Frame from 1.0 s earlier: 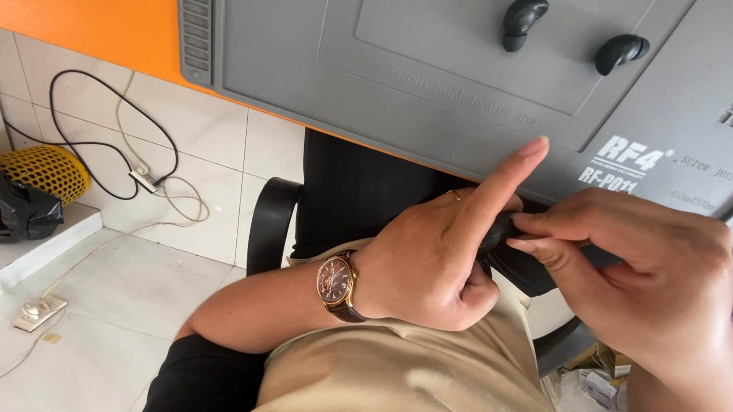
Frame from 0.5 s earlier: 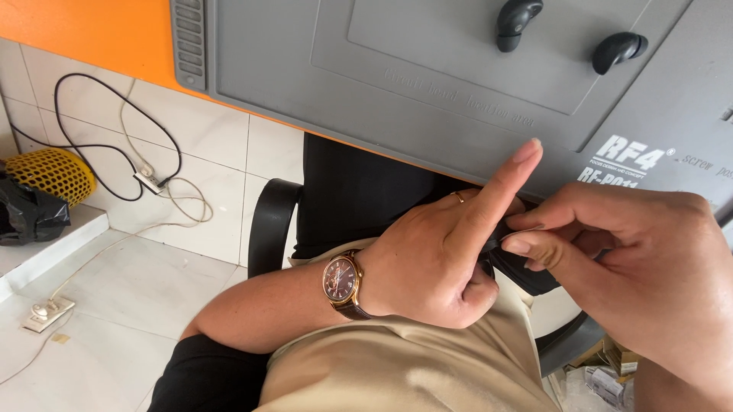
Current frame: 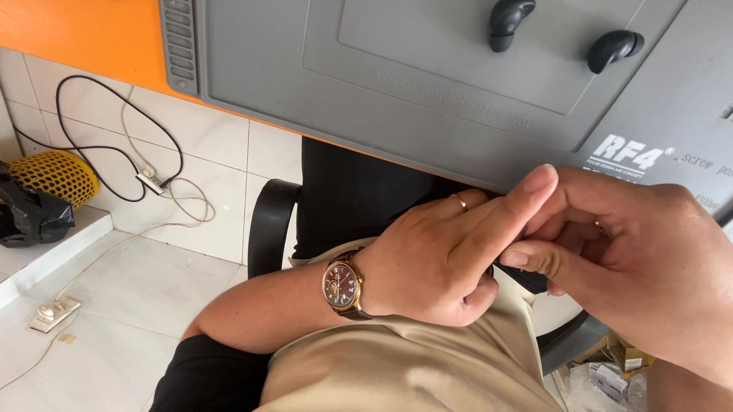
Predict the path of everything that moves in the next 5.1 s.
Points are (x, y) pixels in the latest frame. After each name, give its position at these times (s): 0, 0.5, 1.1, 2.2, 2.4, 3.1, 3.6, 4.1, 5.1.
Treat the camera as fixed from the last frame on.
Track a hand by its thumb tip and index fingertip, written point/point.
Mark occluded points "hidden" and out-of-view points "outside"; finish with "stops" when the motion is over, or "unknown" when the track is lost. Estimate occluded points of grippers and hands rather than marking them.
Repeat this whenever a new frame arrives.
black earbud charging case: (491, 250) (489, 260) (496, 262) (508, 269) (494, 271) (490, 288) (486, 282) (470, 256) (462, 255)
thin metal pry tool: (513, 255) (507, 277) (509, 278) (525, 278) (531, 288) (555, 328) (536, 294) hidden hidden
left hand: (480, 263)/(530, 188) (473, 284)/(513, 156) (489, 283)/(514, 184) (491, 281)/(529, 208) (491, 275)/(486, 213) (516, 301)/(548, 245) (508, 293)/(532, 254) (424, 234)/(491, 224) (427, 219)/(486, 229)
right hand: (508, 250)/(518, 246) (519, 274)/(533, 252) (539, 277)/(521, 264) (537, 291)/(529, 264) (595, 320)/(581, 292) (572, 323)/(568, 311) (543, 292)/(550, 288) (513, 251)/(522, 248) (508, 241)/(512, 234)

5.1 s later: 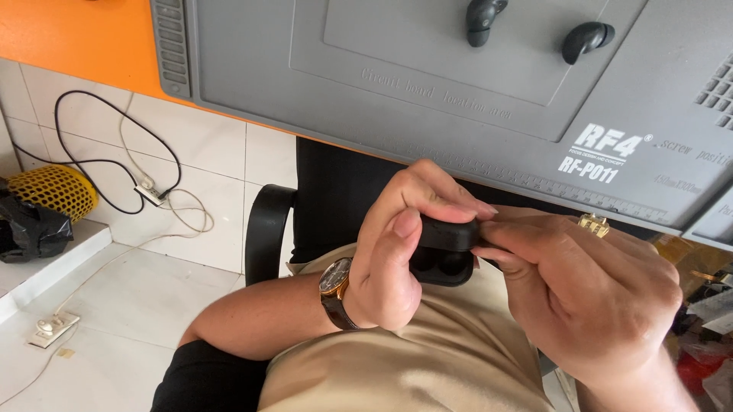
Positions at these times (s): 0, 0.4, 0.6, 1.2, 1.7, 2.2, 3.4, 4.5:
black earbud charging case: (443, 248) (449, 255) (451, 256) (455, 264) (450, 254) (480, 264) (425, 199) (418, 249)
thin metal pry tool: hidden hidden hidden hidden hidden hidden (489, 267) (529, 279)
left hand: (409, 215)/(465, 223) (421, 220)/(478, 236) (427, 218)/(480, 240) (440, 213)/(482, 248) (427, 196)/(473, 225) (478, 287)/(494, 202) (393, 197)/(511, 153) (317, 274)/(486, 221)
right hand: (489, 235)/(493, 229) (512, 234)/(496, 250) (515, 232)/(500, 255) (504, 249)/(517, 265) (586, 261)/(567, 243) (682, 170)/(666, 165) (509, 269)/(489, 254) (521, 287)/(509, 271)

